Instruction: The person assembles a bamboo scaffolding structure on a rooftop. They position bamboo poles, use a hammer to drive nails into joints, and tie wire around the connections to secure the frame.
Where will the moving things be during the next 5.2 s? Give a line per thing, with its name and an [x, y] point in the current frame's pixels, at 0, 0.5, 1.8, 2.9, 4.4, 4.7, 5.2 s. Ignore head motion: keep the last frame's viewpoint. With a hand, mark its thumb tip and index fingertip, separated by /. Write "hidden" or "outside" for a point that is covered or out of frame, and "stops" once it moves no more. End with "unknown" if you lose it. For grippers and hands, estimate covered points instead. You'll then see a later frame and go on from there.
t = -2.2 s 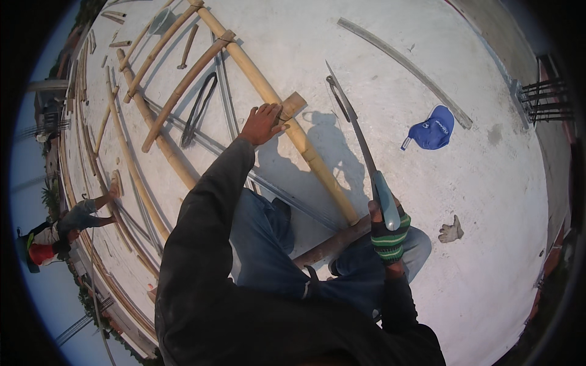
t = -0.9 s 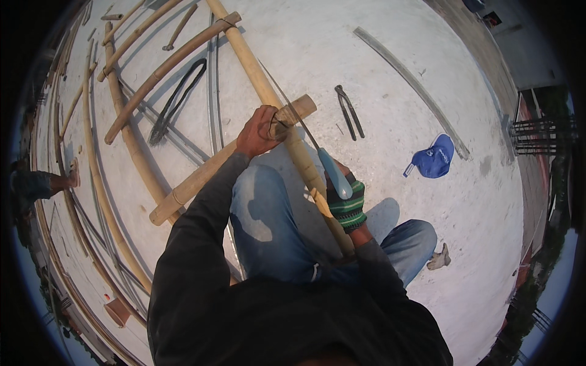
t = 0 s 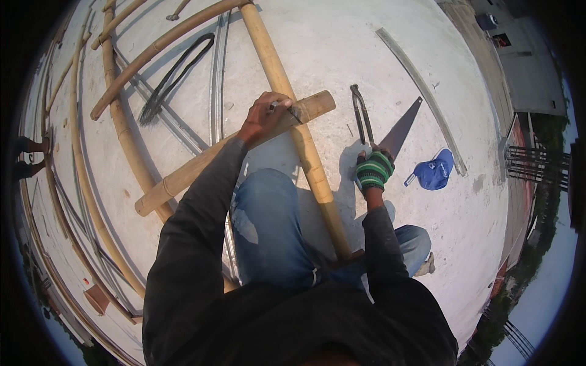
hand saw with blue handle: [395, 139] [385, 150] stops
metal pincer pliers: [361, 113] [362, 106] [305, 99] [330, 105] [321, 113] [305, 98] [300, 90]
thick short bamboo crosspiece: [224, 151] [220, 153] [227, 161] [228, 166] stops
left hand: [289, 103]/[287, 102] [289, 98]/[292, 100] [294, 98]/[296, 104] [298, 131]/[298, 109] stops
right hand: [363, 154]/[373, 147] [363, 129]/[374, 114] [356, 90]/[355, 85] [360, 103]/[370, 99] [346, 118]/[355, 126] [330, 96]/[345, 98] [334, 67]/[322, 64]

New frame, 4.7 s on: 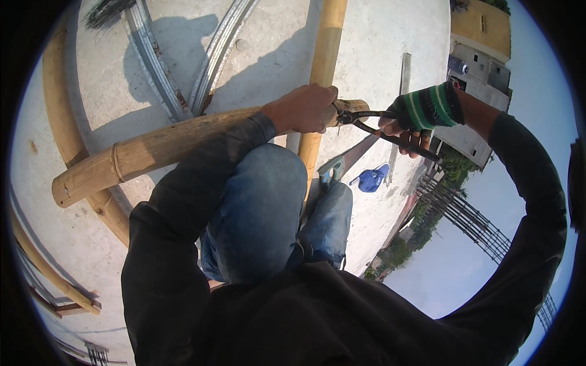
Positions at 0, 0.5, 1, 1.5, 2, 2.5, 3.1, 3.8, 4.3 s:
metal pincer pliers: [377, 125] [376, 112] [370, 119] [370, 121] [367, 125] [369, 124] [373, 136] [380, 125] [368, 98]
right hand: [393, 136]/[393, 136] [412, 114]/[404, 101] [404, 127]/[400, 112] [403, 129]/[400, 125] [392, 129]/[396, 125] [392, 129]/[395, 125] [386, 154]/[393, 166] [408, 139]/[399, 110] [397, 82]/[394, 74]

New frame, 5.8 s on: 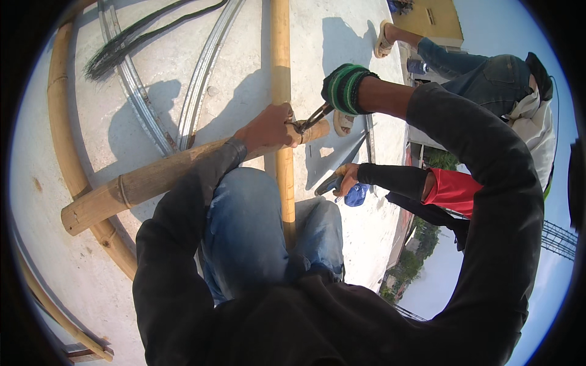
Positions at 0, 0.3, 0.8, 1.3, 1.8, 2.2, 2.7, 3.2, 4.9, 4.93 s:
metal pincer pliers: [316, 116] [317, 119] [311, 121] [315, 125] [293, 155] [364, 161] [306, 162] [307, 163] [321, 162] [329, 162]
thick short bamboo crosspiece: [194, 163] [190, 160] [196, 148] [187, 148] [210, 152] [207, 138] [227, 133] [220, 140] [191, 147] [193, 147]
left hand: [293, 146]/[288, 119] [301, 140]/[290, 113] [292, 137]/[277, 116] [273, 136]/[268, 99] [272, 166]/[301, 144] [253, 146]/[290, 124] [236, 161]/[269, 136] [245, 154]/[283, 120] [189, 164]/[181, 139] [187, 164]/[180, 141]
right hand: [347, 102]/[343, 97] [351, 118]/[344, 104] [325, 138]/[334, 122] [320, 140]/[326, 139] [285, 163]/[278, 170] [348, 159]/[344, 158] [296, 169]/[290, 169] [296, 175]/[294, 172] [296, 183]/[298, 180] [300, 185]/[304, 181]

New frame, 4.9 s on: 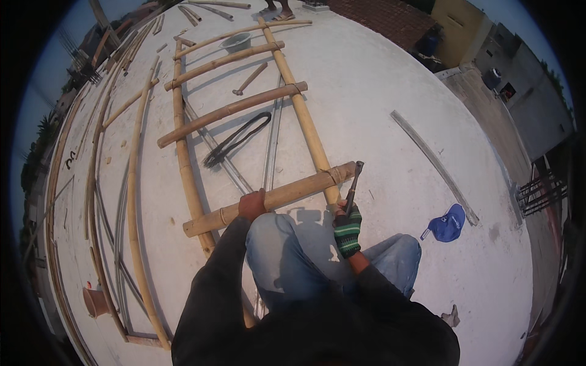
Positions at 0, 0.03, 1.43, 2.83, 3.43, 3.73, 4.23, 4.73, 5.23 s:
metal pincer pliers: [353, 186] [357, 183] [355, 208] [359, 208] [356, 210] [355, 209] [356, 209] [358, 207] [360, 207]
right hand: [337, 208]/[339, 205] [339, 208]/[341, 204] [351, 225]/[356, 223] [356, 219]/[359, 222] [351, 223]/[356, 225] [350, 222]/[355, 224] [352, 220]/[355, 223] [354, 217]/[357, 221] [356, 217]/[359, 221]

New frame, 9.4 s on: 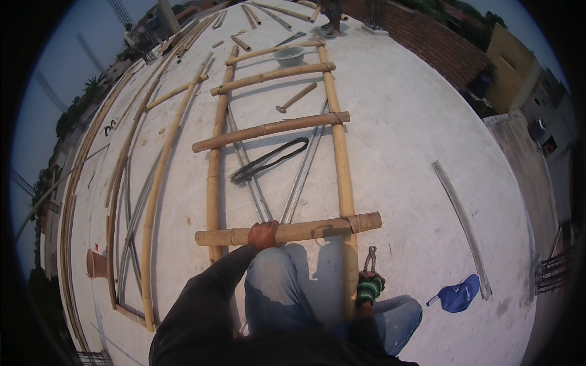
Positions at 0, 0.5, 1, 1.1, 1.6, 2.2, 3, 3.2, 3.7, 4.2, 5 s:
metal pincer pliers: [370, 262] [373, 261] [371, 261] [372, 261] [373, 261] [379, 262] [197, 220] [202, 223] [212, 233] [300, 195] [299, 211]
thick short bamboo crosspiece: [288, 232] [288, 233] [290, 232] [290, 232] [287, 232] [284, 232] [267, 235] [269, 235] [277, 236] [280, 236] [288, 241]
left hand: [282, 242]/[277, 227] [284, 240]/[278, 227] [279, 239]/[277, 227] [278, 239]/[276, 228] [283, 240]/[278, 227] [282, 236]/[281, 227] [301, 233]/[299, 222] [305, 231]/[301, 223] [306, 240]/[303, 227] [286, 238]/[286, 230] [284, 245]/[279, 235]
right hand: [361, 274]/[367, 276] [367, 272]/[370, 274] [363, 274]/[368, 276] [363, 274]/[368, 276] [366, 274]/[369, 275] [373, 271]/[382, 266] [214, 232]/[223, 226] [220, 229]/[228, 227] [223, 234]/[233, 232] [313, 203]/[322, 201] [273, 168]/[272, 157]

